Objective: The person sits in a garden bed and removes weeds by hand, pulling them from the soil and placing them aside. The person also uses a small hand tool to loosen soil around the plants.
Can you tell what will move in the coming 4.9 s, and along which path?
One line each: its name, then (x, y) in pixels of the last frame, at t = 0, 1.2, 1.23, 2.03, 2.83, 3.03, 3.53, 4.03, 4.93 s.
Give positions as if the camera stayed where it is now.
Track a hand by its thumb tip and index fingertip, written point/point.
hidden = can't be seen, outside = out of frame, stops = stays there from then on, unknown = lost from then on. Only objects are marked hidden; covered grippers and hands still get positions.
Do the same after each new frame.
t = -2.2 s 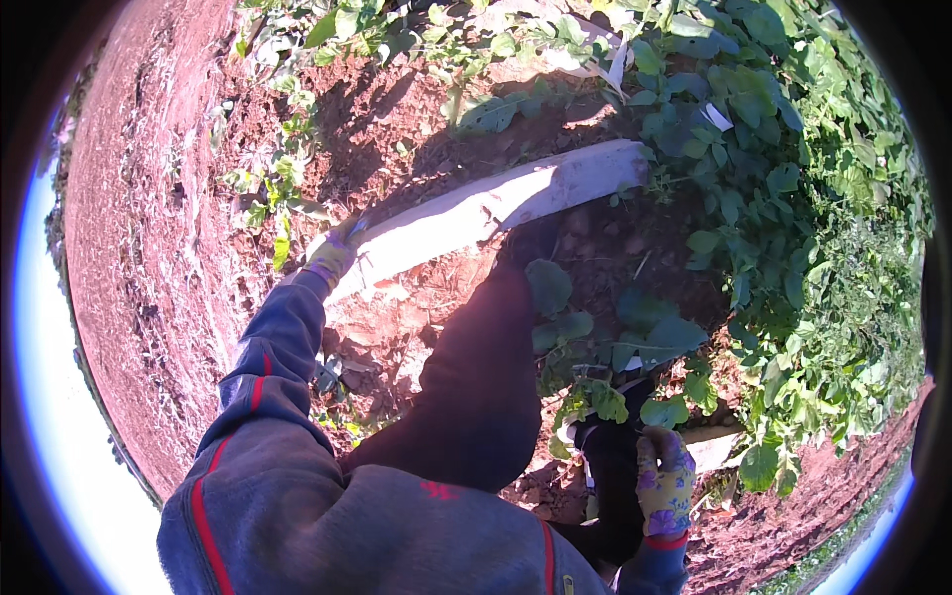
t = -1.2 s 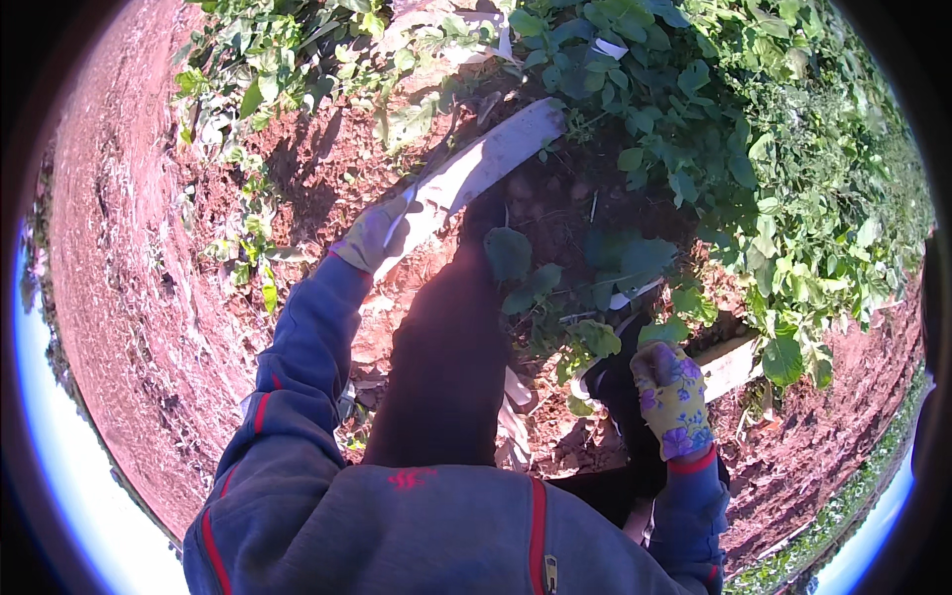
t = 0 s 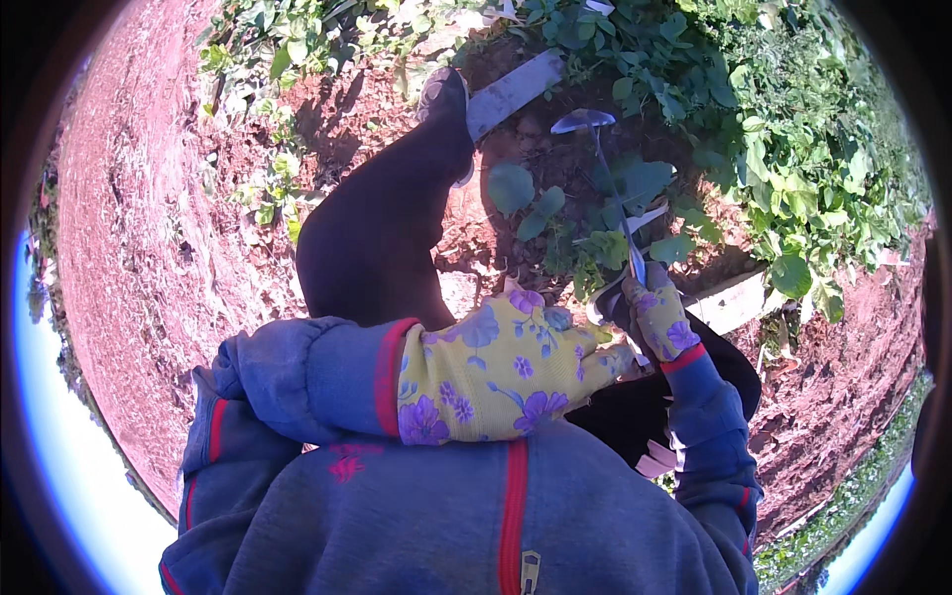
small metal hand hoe: (614, 193) (612, 149) (614, 146) (561, 225) (598, 150) (589, 185) (570, 184) (564, 182) (548, 229)
left hand: (567, 374)/(625, 332) (511, 318)/(541, 285) (505, 318)/(540, 283) (521, 292)/(566, 265) (513, 331)/(543, 292) (511, 323)/(545, 280) (518, 337)/(544, 295) (508, 348)/(530, 307) (521, 306)/(563, 272)
right hand: (621, 276)/(618, 277) (606, 181)/(607, 194) (606, 173)/(607, 187) (562, 244)/(560, 254) (583, 193)/(592, 185) (579, 228)/(590, 220) (550, 225)/(566, 228) (559, 219)/(566, 225) (532, 258)/(546, 260)

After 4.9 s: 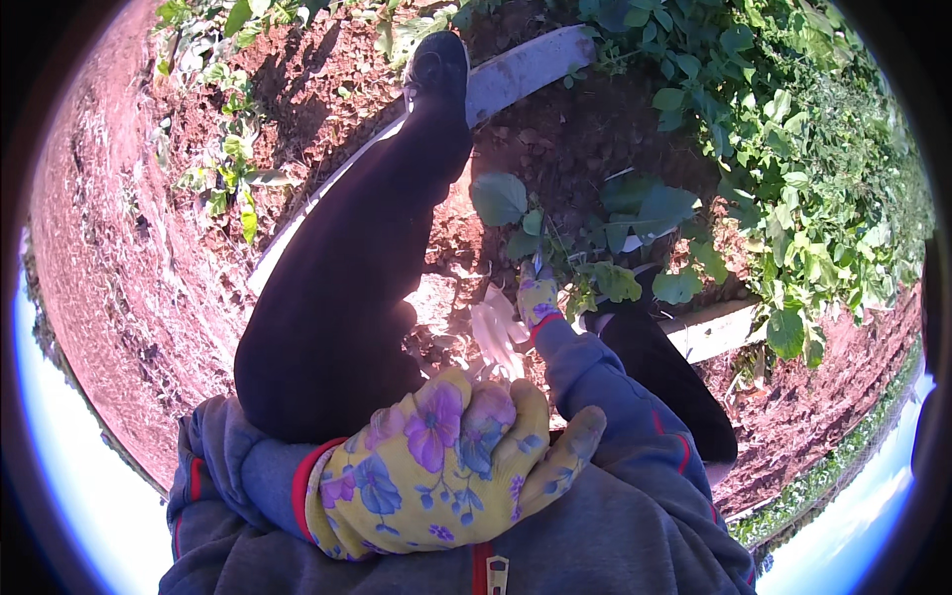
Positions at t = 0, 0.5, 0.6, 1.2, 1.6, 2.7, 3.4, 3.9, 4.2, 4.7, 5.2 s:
small metal hand hoe: (541, 226) (564, 208) (596, 170) (557, 292) (571, 242) (660, 189) (653, 171) (655, 160) (644, 156) (617, 205) (622, 99)
left hand: (528, 444)/(583, 417) (518, 451)/(526, 416) (529, 448)/(540, 410) (533, 453)/(590, 421) (540, 452)/(536, 417) (545, 444)/(526, 418) (529, 431)/(591, 391) (530, 440)/(587, 413) (521, 436)/(590, 398) (517, 442)/(582, 410) (486, 417)/(543, 377)
right hand: (521, 258)/(535, 258) (548, 273)/(556, 275) (581, 223)/(581, 229) (547, 330)/(557, 335) (562, 294)/(572, 302) (630, 220)/(643, 221) (630, 206)/(642, 210) (634, 201)/(640, 211) (622, 188)/(636, 191) (602, 248)/(609, 249) (585, 125)/(588, 125)

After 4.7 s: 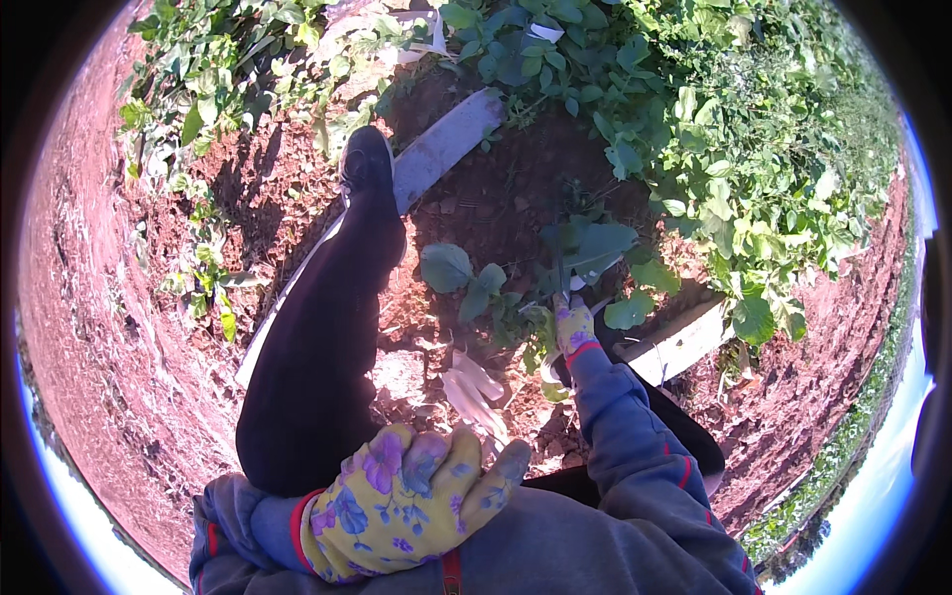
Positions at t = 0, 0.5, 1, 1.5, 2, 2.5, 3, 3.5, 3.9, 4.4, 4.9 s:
small metal hand hoe: (562, 250) (550, 142) (561, 137) (573, 190) (578, 205) (560, 157) (561, 285) (597, 224) (572, 329) (635, 251) (627, 277)
left hand: (471, 483)/(520, 447) (440, 466)/(481, 424) (448, 457)/(487, 416) (451, 469)/(492, 428) (457, 469)/(501, 433) (450, 467)/(489, 426) (465, 478)/(515, 442) (478, 486)/(527, 455) (476, 491)/(528, 456) (478, 486)/(531, 451) (478, 483)/(529, 449)
right hand: (555, 295)/(565, 293) (519, 180)/(523, 179) (527, 170)/(543, 170) (557, 229)/(573, 232) (556, 254)/(570, 256) (537, 194)/(549, 191) (545, 336)/(562, 325) (572, 253)/(584, 256) (553, 350)/(554, 347) (601, 278)/(602, 292) (599, 301)/(595, 315)

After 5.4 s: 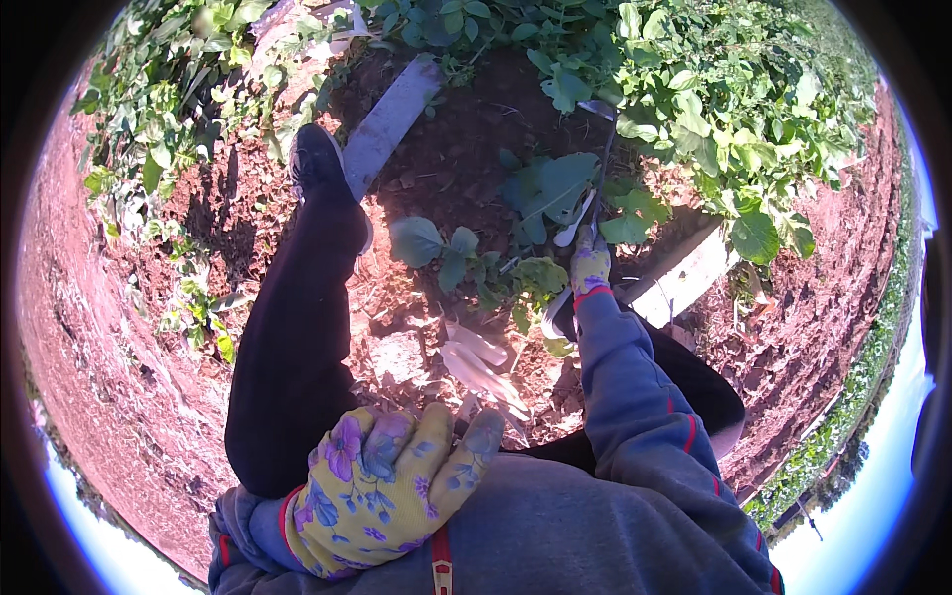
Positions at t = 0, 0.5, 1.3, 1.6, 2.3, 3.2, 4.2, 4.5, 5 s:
small metal hand hoe: (604, 171) (551, 153) (520, 164) (504, 104) (497, 202) (491, 169) stops
bunch of leafy green weeds: hidden hidden (442, 73) (442, 73) (442, 73) (442, 73) (435, 74) (445, 58) (465, 66)
left hand: (449, 465)/(486, 416) (437, 458)/(473, 410) (429, 448)/(458, 407) (413, 454)/(447, 402) (423, 447)/(452, 394) (360, 416)/(360, 354) (357, 419)/(353, 349) (354, 418)/(345, 349) (349, 414)/(340, 338)
right hand: (583, 226)/(583, 228) (543, 202)/(554, 197) (527, 205)/(542, 205) (503, 134)/(507, 151) (512, 262)/(525, 259) (443, 110)/(445, 110) (425, 112)/(425, 102) (453, 74)/(456, 68) (470, 90)/(476, 85)

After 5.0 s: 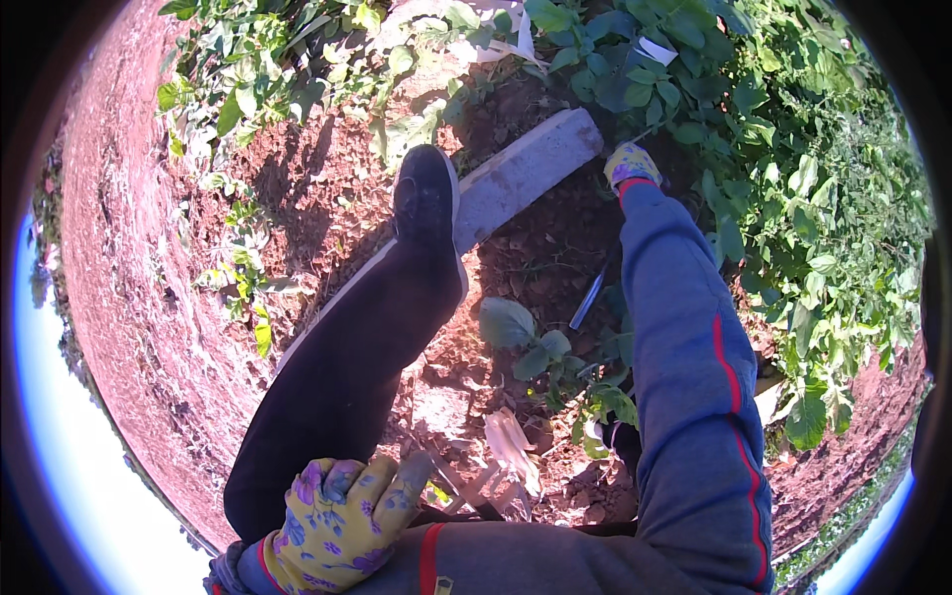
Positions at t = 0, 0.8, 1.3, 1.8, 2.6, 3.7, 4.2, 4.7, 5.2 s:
bunch of leafy green weeds: (625, 143) (637, 160) (619, 147) (626, 159) (789, 523) hidden hidden hidden hidden
left hand: (402, 511)/(422, 455) (408, 513)/(429, 470) (376, 490)/(382, 435) (389, 499)/(399, 446) (448, 542)/(484, 506) (424, 506)/(440, 450) (422, 498)/(433, 436) (426, 493)/(432, 433) (423, 489)/(426, 427)
right hand: (611, 161)/(617, 156) (639, 152)/(647, 148) (604, 164)/(606, 156) (625, 156)/(636, 158) (764, 506)/(766, 506) (600, 161)/(602, 143) (579, 163)/(592, 144) (591, 158)/(595, 153) (591, 158)/(593, 151)

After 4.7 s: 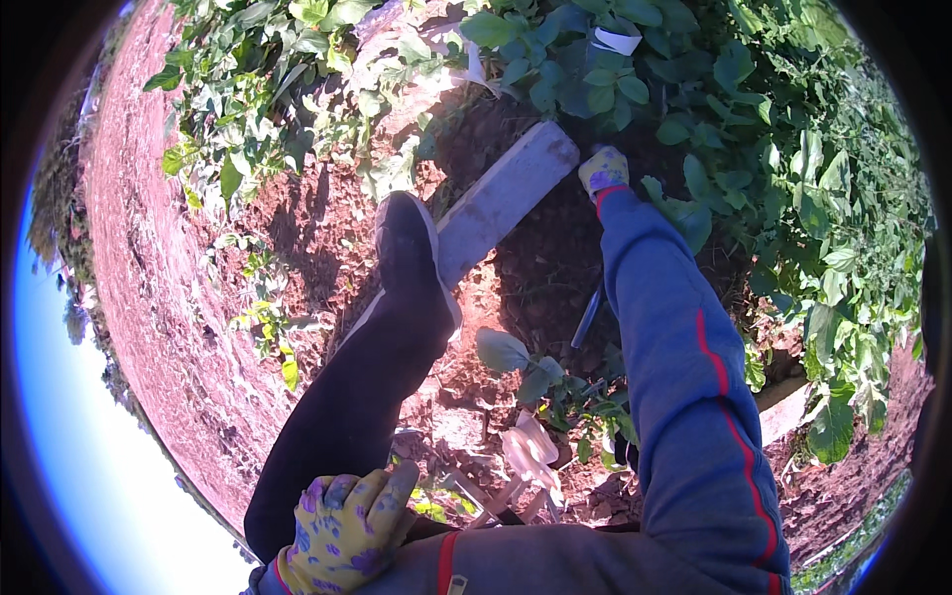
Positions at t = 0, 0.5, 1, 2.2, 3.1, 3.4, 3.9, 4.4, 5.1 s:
small metal hand hoe: (602, 283) (602, 283) (602, 283) (602, 283) (602, 283) (602, 283) (602, 283) (602, 283) (622, 248)
small bunch of thin weeds: (598, 147) (592, 143) (604, 157) (623, 298) (661, 315) (642, 320) (741, 433) (796, 474) hidden
left hand: (406, 514)/(405, 465) (403, 511)/(400, 460) (414, 523)/(425, 483) (458, 570)/(500, 558) (456, 566)/(490, 541) (451, 565)/(480, 539) (484, 592)/(523, 576) (461, 586)/(510, 585) (420, 543)/(437, 511)
right hand: (582, 163)/(588, 156) (581, 163)/(584, 155) (602, 170)/(609, 170) (612, 334)/(609, 313) (655, 319)/(666, 314) (622, 325)/(631, 322) (725, 429)/(734, 416) (771, 497)/(783, 486) (590, 299)/(612, 288)

